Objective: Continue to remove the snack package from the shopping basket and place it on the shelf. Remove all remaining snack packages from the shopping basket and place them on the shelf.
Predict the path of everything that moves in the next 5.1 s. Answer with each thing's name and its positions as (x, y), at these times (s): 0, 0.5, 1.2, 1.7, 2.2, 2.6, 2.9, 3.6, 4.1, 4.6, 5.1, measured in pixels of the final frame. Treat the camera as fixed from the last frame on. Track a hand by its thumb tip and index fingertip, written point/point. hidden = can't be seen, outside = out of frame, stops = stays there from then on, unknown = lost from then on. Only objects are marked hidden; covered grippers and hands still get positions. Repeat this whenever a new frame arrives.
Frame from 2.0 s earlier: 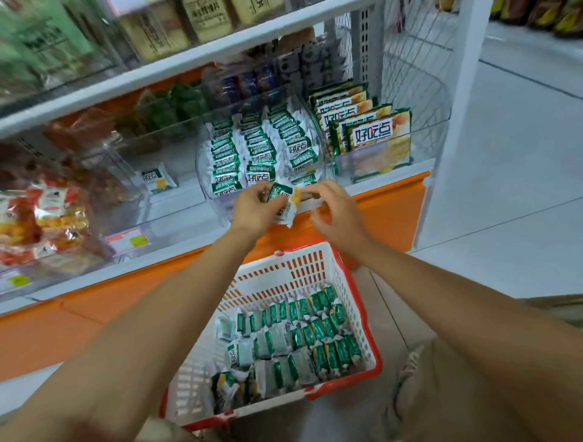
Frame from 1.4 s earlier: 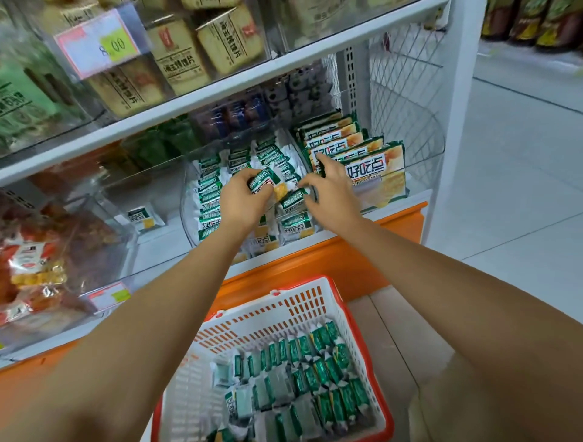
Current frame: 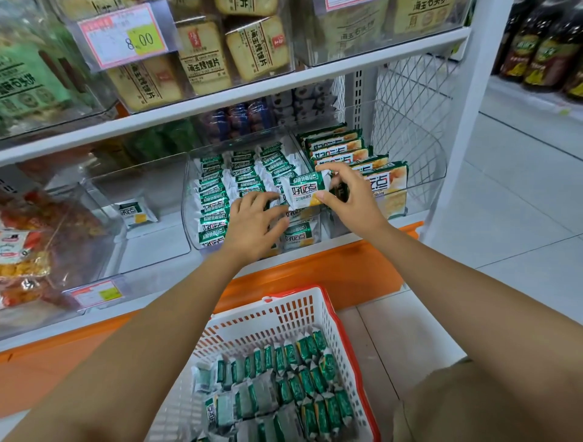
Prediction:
green and white snack packet: (306, 190) (289, 198) (293, 209) (292, 214) (297, 214) stops
green and white snack packet: hidden hidden hidden hidden hidden hidden hidden hidden hidden (194, 362) (135, 354)
left hand: (287, 216)/(287, 214) (269, 208)/(270, 218) (279, 210)/(279, 201) (279, 214)/(276, 197) (285, 212)/(277, 205) (282, 213)/(275, 205) (255, 230)/(251, 216) (158, 374)/(142, 355) (158, 384)/(139, 362) (146, 376)/(151, 373) (128, 370)/(124, 361)
right hand: (317, 189)/(318, 168) (298, 195)/(301, 179) (305, 208)/(300, 194) (293, 197)/(290, 188) (299, 191)/(303, 190) (297, 192)/(302, 191) (268, 210)/(266, 201) (202, 355)/(199, 351) (254, 387)/(258, 382) (199, 358)/(199, 354) (144, 356)/(155, 332)

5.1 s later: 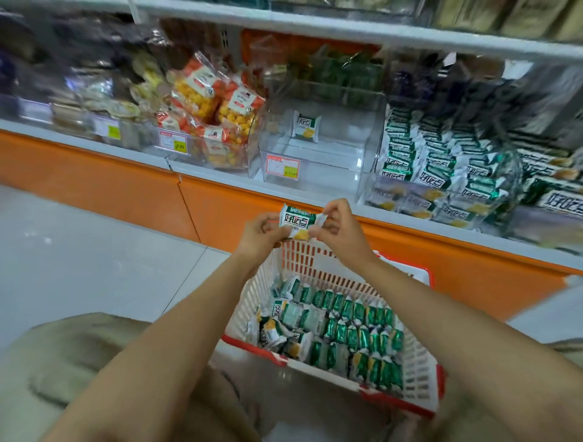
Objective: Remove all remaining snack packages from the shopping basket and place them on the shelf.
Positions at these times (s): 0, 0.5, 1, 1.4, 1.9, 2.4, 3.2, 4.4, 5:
green and white snack packet: (300, 222) (306, 138) (306, 124) (303, 132) (302, 135) (303, 129) stops
green and white snack packet: hidden hidden hidden hidden hidden hidden hidden (255, 277) (259, 232)
left hand: (289, 230)/(285, 223) (280, 153)/(278, 137) (269, 136)/(269, 114) (267, 134)/(268, 111) (266, 135)/(267, 111) (267, 138)/(264, 118) (250, 227)/(247, 214) (225, 269)/(220, 252) (258, 239)/(253, 228)
right hand: (309, 227)/(322, 215) (308, 147)/(318, 132) (305, 131)/(312, 119) (307, 133)/(311, 123) (306, 135)/(311, 125) (305, 130)/(311, 115) (276, 199)/(276, 195) (255, 276)/(261, 268) (272, 214)/(267, 230)

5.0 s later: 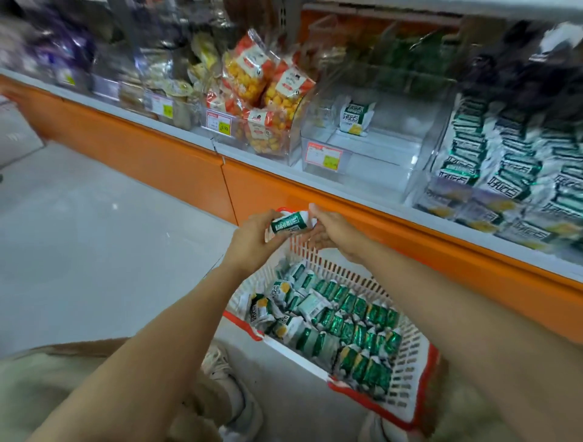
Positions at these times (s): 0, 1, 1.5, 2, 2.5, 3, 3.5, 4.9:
green and white snack packet: (291, 223) (356, 120) (350, 129) (352, 128) (351, 123) stops
left hand: (287, 231)/(284, 218) (310, 137)/(308, 108) (312, 134)/(309, 105) (312, 132)/(310, 104) (310, 136)/(309, 105) (297, 166)/(292, 149) (258, 241)/(254, 223) (262, 227)/(261, 228)
right hand: (306, 207)/(299, 223) (357, 122)/(370, 108) (350, 132)/(359, 118) (354, 129)/(364, 115) (350, 120)/(365, 103) (314, 124)/(316, 117) (285, 233)/(284, 229) (278, 233)/(280, 217)

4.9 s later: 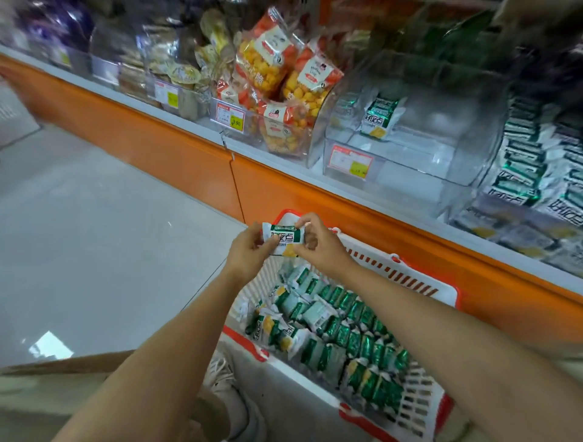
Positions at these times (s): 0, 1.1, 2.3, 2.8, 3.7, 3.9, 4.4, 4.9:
green and white snack packet: (284, 239) (377, 126) hidden (373, 127) (373, 127) (373, 127) (373, 127) hidden
green and white snack packet: hidden hidden hidden hidden (269, 326) (273, 315) (326, 164) (381, 113)
left hand: (276, 238)/(275, 238) (335, 139)/(335, 105) (324, 162)/(323, 123) (269, 243)/(268, 219) (252, 273)/(255, 247) (252, 268)/(255, 240) (287, 200)/(289, 166) (326, 144)/(331, 112)
right hand: (294, 245)/(297, 228) (375, 136)/(388, 121) (353, 110)/(361, 98) (297, 217)/(298, 212) (273, 334)/(277, 323) (277, 321)/(279, 303) (332, 175)/(337, 153) (384, 124)/(395, 104)

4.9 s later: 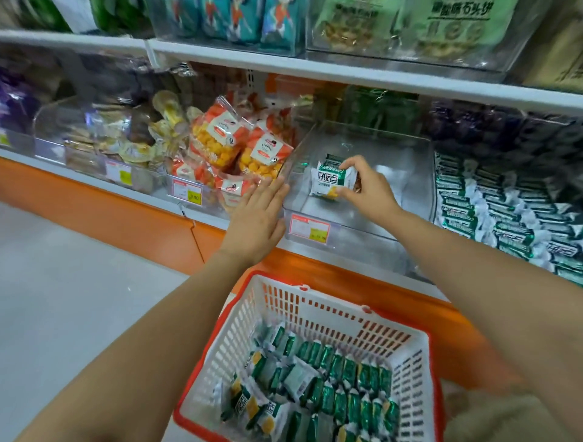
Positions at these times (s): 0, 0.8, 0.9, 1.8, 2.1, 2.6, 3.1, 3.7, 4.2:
green and white snack packet: (331, 181) (321, 187) stops
green and white snack packet: (300, 378) (300, 378) (300, 378) (300, 378) (300, 378) (297, 376) (295, 354) (294, 296) (307, 248)
left hand: (284, 216)/(286, 185) (291, 208)/(289, 175) (290, 208)/(289, 176) (259, 268)/(262, 242) (247, 322)/(247, 291) (248, 322)/(239, 292) (255, 316)/(245, 288) (290, 301)/(279, 305) (285, 247)/(285, 232)
right hand: (335, 190)/(342, 172) (323, 199)/(332, 182) (323, 200)/(331, 182) (280, 241)/(279, 240) (294, 323)/(294, 319) (302, 370)/(308, 355) (295, 350)/(304, 347) (306, 290)/(304, 291) (306, 253)/(313, 235)

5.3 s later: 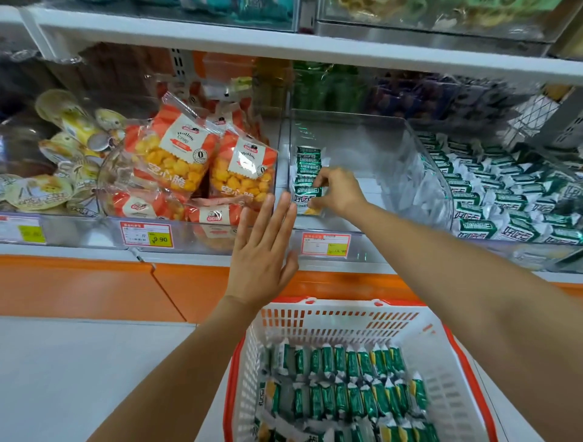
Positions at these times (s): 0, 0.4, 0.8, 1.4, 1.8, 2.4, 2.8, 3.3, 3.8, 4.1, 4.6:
green and white snack packet: hidden hidden outside outside outside (316, 371) (330, 321) (352, 195) (318, 209) (309, 210) (311, 212)
left hand: (292, 244)/(290, 199) (292, 244)/(289, 200) (292, 252)/(288, 206) (274, 362)/(259, 324) (260, 390)/(245, 351) (281, 373)/(282, 339) (316, 316)/(311, 304) (300, 239)/(290, 199) (296, 242)/(284, 198) stops
right hand: (308, 208)/(316, 190) (306, 208)/(314, 187) (317, 190)/(328, 190) (310, 363)/(314, 358) (310, 436)/(323, 407) (315, 366)/(317, 346) (332, 318)/(337, 298) (352, 193)/(365, 175) (319, 213)/(325, 198) (312, 215)/(323, 200) (314, 212)/(324, 191)

